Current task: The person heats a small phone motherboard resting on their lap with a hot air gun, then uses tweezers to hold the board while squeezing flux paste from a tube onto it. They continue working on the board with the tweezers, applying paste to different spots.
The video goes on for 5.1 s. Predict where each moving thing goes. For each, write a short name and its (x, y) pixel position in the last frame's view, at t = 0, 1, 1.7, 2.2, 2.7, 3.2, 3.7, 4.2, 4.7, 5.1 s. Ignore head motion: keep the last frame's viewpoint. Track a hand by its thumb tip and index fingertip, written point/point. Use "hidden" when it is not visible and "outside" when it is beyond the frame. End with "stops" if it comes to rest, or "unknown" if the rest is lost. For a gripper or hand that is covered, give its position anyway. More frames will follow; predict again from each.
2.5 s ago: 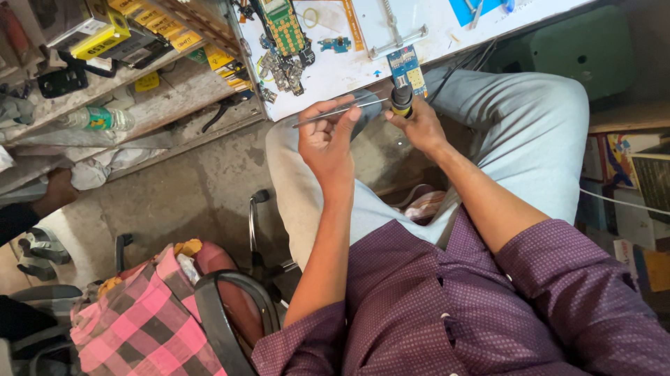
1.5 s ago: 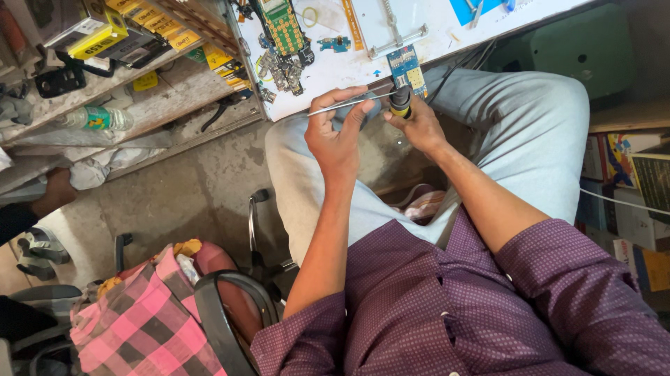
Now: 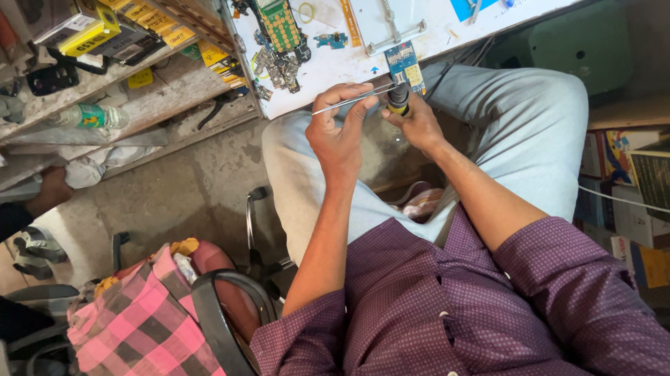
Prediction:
left hand: (373, 100)/(358, 94) (372, 97)/(359, 92) (371, 95)/(358, 92) (370, 95)/(358, 91) (370, 94)/(359, 91) (370, 94)/(359, 91) (366, 97)/(347, 85) (372, 96)/(356, 81) stops

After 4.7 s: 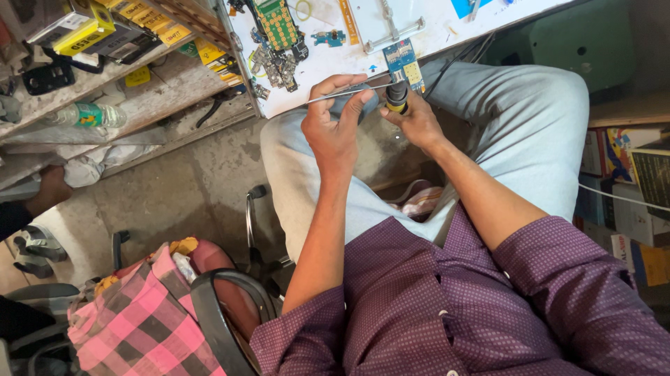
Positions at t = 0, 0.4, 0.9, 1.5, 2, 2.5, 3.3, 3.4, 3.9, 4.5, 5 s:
metal tweezers: (350, 92) (350, 93) (351, 94) (348, 94) (316, 112) (317, 112) (321, 106) stops
left hand: (368, 93)/(352, 80) (368, 92)/(354, 83) (368, 94)/(352, 87) (368, 95)/(352, 84) (333, 110)/(308, 103) (330, 111)/(308, 106) (335, 106)/(312, 99) (334, 108)/(313, 100) (336, 108)/(316, 100) (340, 112)/(321, 102) (335, 112)/(316, 102)

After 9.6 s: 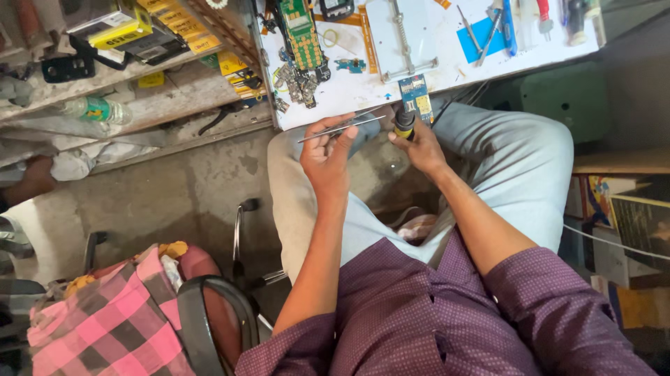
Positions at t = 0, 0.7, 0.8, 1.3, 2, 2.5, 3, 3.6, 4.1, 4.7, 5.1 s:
metal tweezers: (340, 127) (356, 100) (359, 99) stops
left hand: (353, 130)/(336, 117) (370, 105)/(362, 92) stops

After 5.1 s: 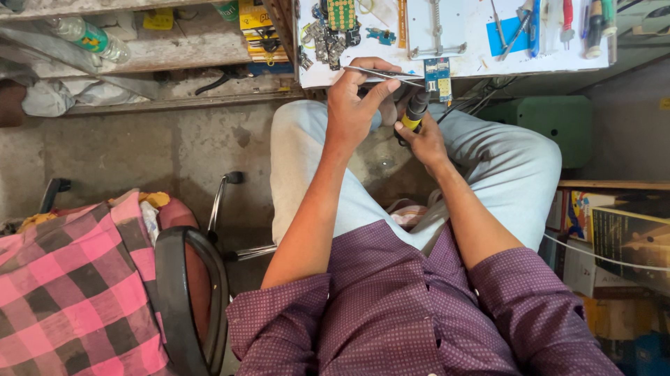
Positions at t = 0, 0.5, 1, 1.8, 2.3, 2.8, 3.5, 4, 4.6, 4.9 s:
left hand: (395, 82)/(388, 67) (395, 82)/(388, 67) (395, 82)/(388, 68) (395, 82)/(388, 69) (395, 82)/(388, 68) (394, 82)/(387, 68) (395, 83)/(388, 68) (399, 84)/(392, 70) (400, 87)/(396, 72) (402, 88)/(399, 76)

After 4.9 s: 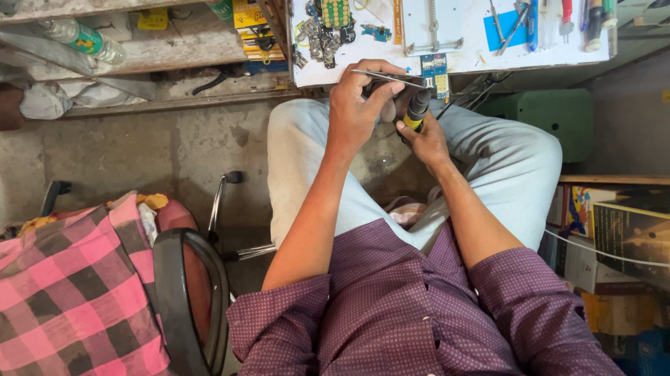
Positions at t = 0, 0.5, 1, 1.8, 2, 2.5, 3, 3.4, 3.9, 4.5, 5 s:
metal tweezers: (389, 77) (390, 79) (391, 77) (391, 78) (391, 77) (385, 74) (382, 75) (369, 61) (378, 66) (383, 67) (386, 66)
left hand: (399, 85)/(395, 72) (398, 86)/(396, 74) (399, 83)/(394, 71) (401, 85)/(397, 74) (399, 85)/(394, 73) (397, 80)/(389, 64) (394, 81)/(387, 68) (388, 65)/(370, 51) (392, 67)/(376, 58) (397, 67)/(382, 59) (399, 68)/(384, 59)

